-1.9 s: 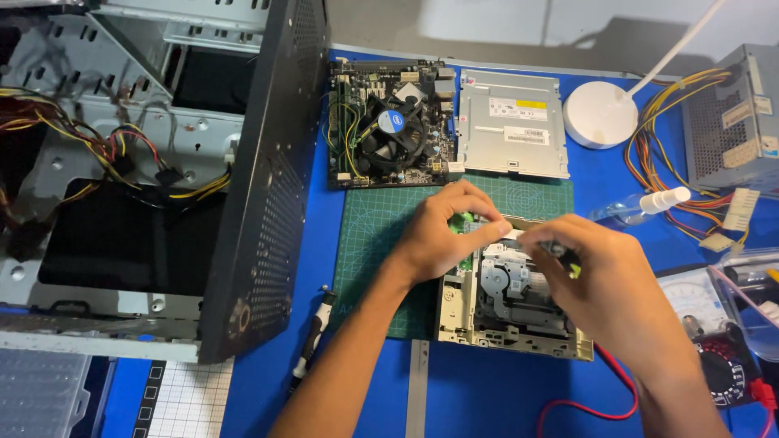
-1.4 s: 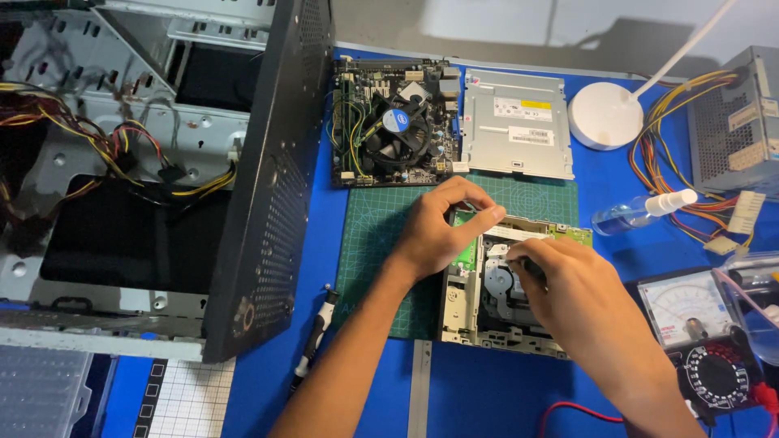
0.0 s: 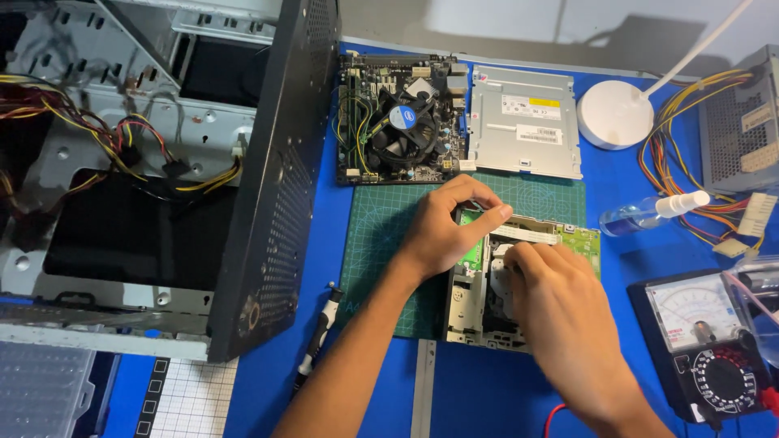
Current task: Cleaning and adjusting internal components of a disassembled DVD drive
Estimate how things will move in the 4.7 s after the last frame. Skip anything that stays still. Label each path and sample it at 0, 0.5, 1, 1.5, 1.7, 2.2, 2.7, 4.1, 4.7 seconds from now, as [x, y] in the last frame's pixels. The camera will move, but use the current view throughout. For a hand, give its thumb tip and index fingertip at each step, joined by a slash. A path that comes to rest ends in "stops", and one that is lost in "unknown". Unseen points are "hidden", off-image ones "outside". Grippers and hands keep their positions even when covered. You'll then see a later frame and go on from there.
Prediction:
grey-blue cleaning cloth: [515, 271] [527, 272] [529, 271] [595, 266] [581, 269] [546, 276] [632, 250] [524, 261] [520, 251]
left hand: [505, 212]/[500, 216] [506, 212]/[501, 215] [506, 212]/[500, 216] [506, 211]/[501, 216] [505, 211]/[500, 216] [505, 212]/[501, 216] [495, 229]/[510, 210] stops
right hand: [504, 271]/[511, 276] [520, 269]/[521, 271] [518, 269]/[521, 270] [558, 269]/[561, 247] [554, 277]/[548, 265] [542, 279]/[552, 297] [594, 247]/[590, 237] [513, 249]/[521, 266] [523, 280]/[504, 254]

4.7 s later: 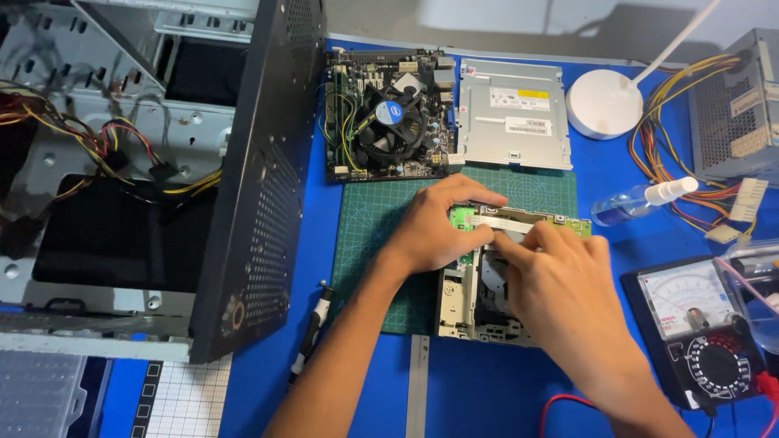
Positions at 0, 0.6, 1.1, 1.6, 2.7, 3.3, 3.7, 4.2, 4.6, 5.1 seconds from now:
grey-blue cleaning cloth: [510, 243] [501, 260] [493, 259] [502, 250] [501, 251] [501, 258] [516, 240] [502, 250] [509, 239] [515, 239]
left hand: [487, 227]/[504, 203] [487, 227]/[504, 204] [477, 220]/[502, 208] [475, 210]/[498, 204] stops
right hand: [514, 272]/[494, 247] [514, 260]/[489, 245] [504, 262]/[479, 247] [514, 264]/[490, 248] [519, 286]/[486, 247] [528, 280]/[483, 235] [526, 268]/[494, 244] [523, 274]/[482, 238] [534, 272]/[488, 242] [537, 279]/[498, 248]

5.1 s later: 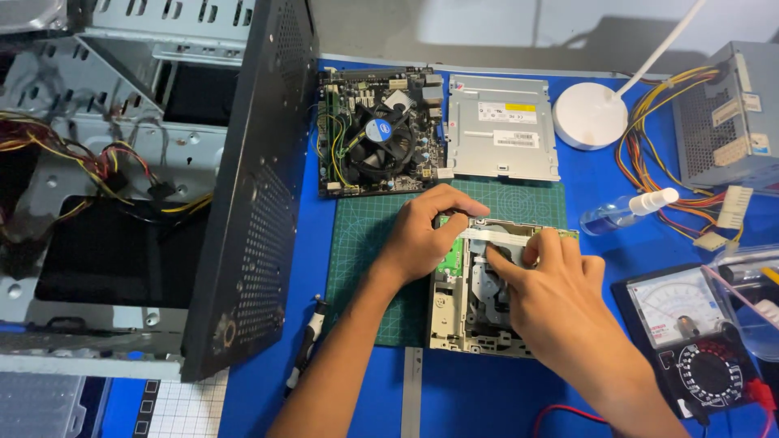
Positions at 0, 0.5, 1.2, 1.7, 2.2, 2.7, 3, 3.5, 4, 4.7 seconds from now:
grey-blue cleaning cloth: [504, 249] [515, 251] [495, 253] [498, 250] [492, 256] [501, 255] [493, 257] [517, 251] [586, 255] [545, 234]
left hand: [461, 217]/[484, 216] [461, 217]/[484, 217] [460, 218]/[484, 217] [459, 217]/[483, 216] [458, 218]/[483, 216] [459, 217]/[483, 216] [459, 217]/[484, 217] [461, 216]/[483, 217] [459, 218]/[483, 216] [479, 230]/[494, 235]
right hand: [527, 288]/[488, 258] [530, 276]/[493, 259] [520, 289]/[477, 255] [522, 288]/[482, 250] [513, 290]/[471, 246] [522, 293]/[481, 251] [511, 297]/[468, 247] [541, 292]/[500, 270] [613, 277]/[576, 252] [554, 243]/[547, 229]

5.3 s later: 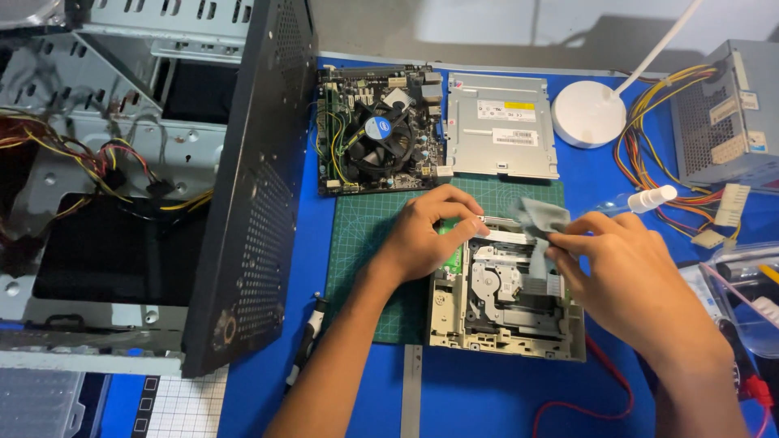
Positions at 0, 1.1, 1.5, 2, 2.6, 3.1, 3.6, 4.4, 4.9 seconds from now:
opened DVD drive mechanism: [506, 288] [506, 285] [505, 286] [504, 286] [490, 281] [500, 290] stops
grey-blue cleaning cloth: [543, 231] [549, 231] [554, 250] [559, 258] [524, 220] [489, 227] [477, 227] [492, 214] [486, 216]
left hand: [477, 221]/[486, 234] [459, 216]/[475, 212] [454, 204]/[465, 211] [447, 203]/[465, 207] [456, 206]/[466, 183] [461, 213]/[483, 186] [456, 210]/[478, 193] [447, 205]/[468, 175] [455, 207]/[468, 180]
right hand: [553, 256]/[548, 247] [537, 240]/[567, 258] [545, 270]/[577, 285] [562, 291]/[599, 299] [561, 236]/[538, 202] [502, 237]/[499, 193] [470, 265]/[456, 220] [482, 251]/[493, 222] [467, 274]/[478, 222]

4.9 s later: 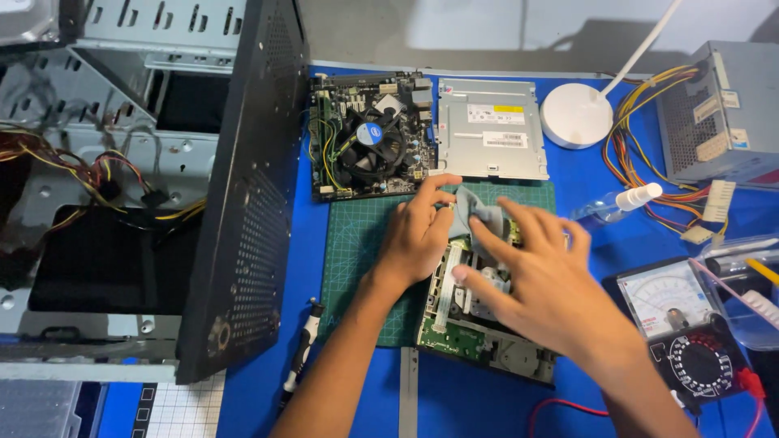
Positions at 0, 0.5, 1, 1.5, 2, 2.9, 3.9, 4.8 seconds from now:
left hand: [445, 208]/[458, 182] [440, 206]/[457, 186] [440, 208]/[461, 198] [441, 206]/[462, 199] [439, 210]/[461, 202] [441, 206]/[461, 191] [443, 212]/[447, 171] [438, 206]/[435, 179]
right hand: [458, 275]/[468, 222] [454, 266]/[461, 215] [442, 282]/[446, 247] [471, 260]/[463, 227] [475, 273]/[459, 240] [472, 246]/[468, 213] [486, 240]/[471, 214] [491, 253]/[479, 225]

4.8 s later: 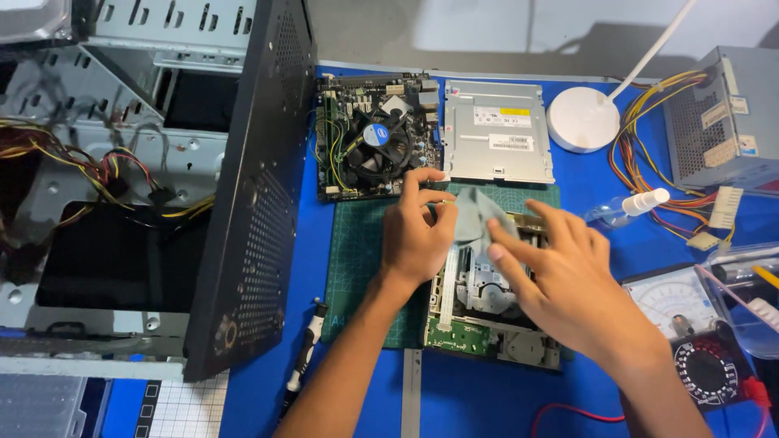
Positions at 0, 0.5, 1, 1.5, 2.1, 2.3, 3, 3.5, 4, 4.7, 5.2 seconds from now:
grey-blue cleaning cloth: [480, 219] [484, 223] [482, 226] [488, 219] [527, 229] [524, 233] [532, 226] [533, 223] [528, 223] [537, 235] [535, 243]
left hand: [444, 208]/[442, 181] [445, 203]/[442, 189] [445, 205]/[446, 195] [446, 204]/[451, 197] [445, 206]/[452, 205] stops
right hand: [497, 256]/[485, 227] [505, 258]/[513, 225] [491, 265]/[515, 219] [525, 234]/[520, 238] [533, 223]/[545, 227] [527, 238]/[532, 219] [533, 235]/[533, 227] [542, 233]/[537, 222] [527, 236]/[528, 236] [529, 265]/[524, 252] [535, 281]/[530, 278]

